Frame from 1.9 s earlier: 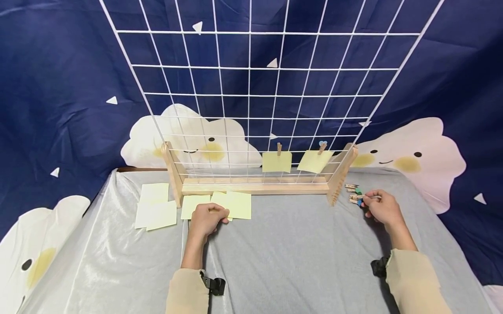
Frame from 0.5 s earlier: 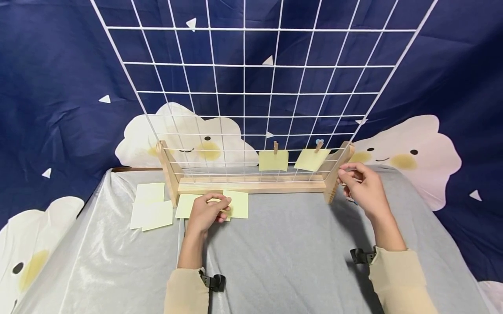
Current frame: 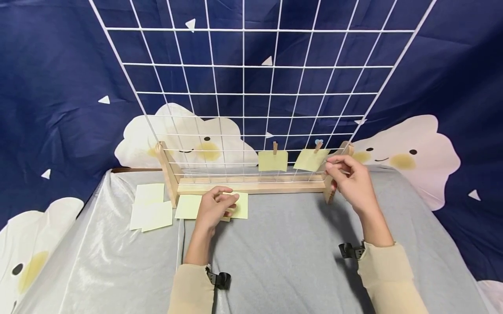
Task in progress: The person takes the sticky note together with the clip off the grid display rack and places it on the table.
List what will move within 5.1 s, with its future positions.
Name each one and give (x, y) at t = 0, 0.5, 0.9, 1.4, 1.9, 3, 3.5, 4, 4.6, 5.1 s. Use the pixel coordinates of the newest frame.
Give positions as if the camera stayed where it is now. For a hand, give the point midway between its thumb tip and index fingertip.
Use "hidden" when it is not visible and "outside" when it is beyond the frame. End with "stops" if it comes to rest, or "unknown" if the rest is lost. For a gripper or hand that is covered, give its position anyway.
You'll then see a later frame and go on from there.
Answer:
yellow sticky note: (273, 160) (273, 160) (273, 160) (273, 160) (273, 160) (268, 163) (269, 162) (271, 163) (274, 169) (264, 174)
wooden clip with dark blue tip: (275, 148) (275, 148) (275, 148) (275, 148) (275, 148) (275, 146) (276, 147) (278, 146) (282, 146) (293, 154)
left hand: (241, 194) (244, 189) (247, 186) (252, 181) (261, 175) (270, 173) (270, 173) (269, 174) (267, 180) (259, 185)
right hand: (331, 164) (312, 157) (304, 155) (295, 150) (283, 146) (282, 143) (281, 145) (282, 145) (292, 143) (302, 149)

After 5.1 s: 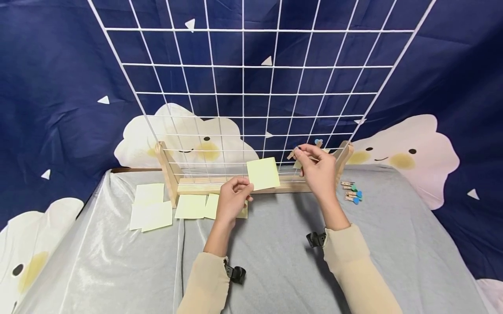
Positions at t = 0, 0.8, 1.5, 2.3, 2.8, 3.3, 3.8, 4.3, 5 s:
yellow sticky note: (263, 174) (258, 181) (259, 191) (260, 198) (259, 201) (259, 202) (260, 205) stops
wooden clip with dark blue tip: (292, 154) (309, 157) (326, 166) (341, 172) (351, 176) (356, 182) (354, 189) (352, 192) (354, 194)
left hand: (258, 185) (254, 192) (253, 200) (251, 206) (251, 208) (251, 209) stops
right hand: (302, 149) (318, 156) (335, 165) (349, 170) (360, 173) (365, 179) (364, 185) stops

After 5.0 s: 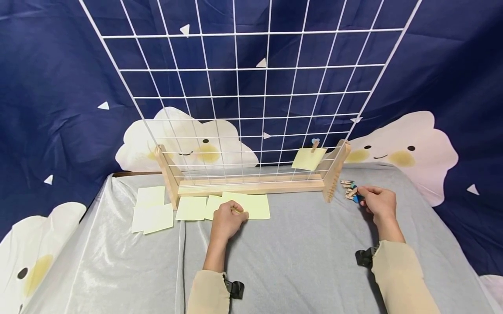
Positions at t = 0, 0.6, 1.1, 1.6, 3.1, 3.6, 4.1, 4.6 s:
left hand: (251, 213) (253, 209) (257, 203) (264, 193) (290, 174) (295, 170) (298, 170) (302, 169)
right hand: (365, 187) (368, 182) (367, 171) (360, 163) (333, 145) (326, 142) stops

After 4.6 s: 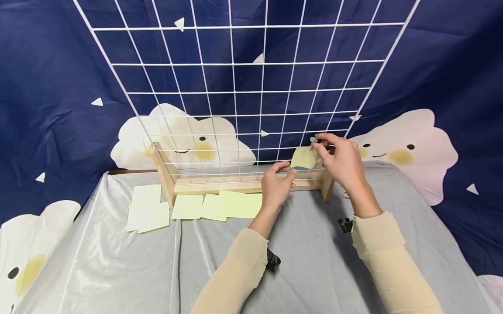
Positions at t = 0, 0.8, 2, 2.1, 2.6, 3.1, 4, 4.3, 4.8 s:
yellow sticky note: (305, 157) (306, 158) (307, 164) (307, 164) (307, 165) (300, 168) (286, 179) (283, 182) (280, 188)
wooden clip with light blue heart: (313, 142) (313, 144) (318, 144) (319, 145) (322, 148) (325, 153) (332, 164) (341, 166) (349, 174)
left hand: (300, 167) (301, 165) (302, 173) (302, 173) (301, 175) (295, 177) (281, 188) (279, 191) (276, 197)
right hand: (321, 139) (322, 142) (329, 144) (330, 144) (332, 148) (337, 152) (344, 162) (351, 166) (360, 170)

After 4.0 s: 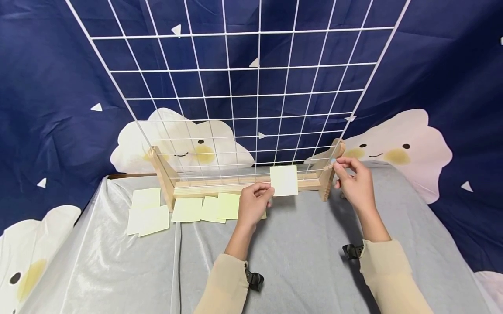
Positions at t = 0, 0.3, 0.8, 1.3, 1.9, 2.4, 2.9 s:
yellow sticky note: (284, 181) (281, 183) (278, 189) (276, 196) (275, 202) stops
wooden clip with light blue heart: (329, 164) (337, 166) (346, 174) (351, 179) (353, 186) (349, 187) (348, 189)
left hand: (279, 189) (277, 193) (275, 198) (273, 203) (272, 209) (270, 211) (269, 212)
right hand: (341, 162) (347, 166) (357, 170) (361, 176) (363, 183) (360, 185) (358, 186)

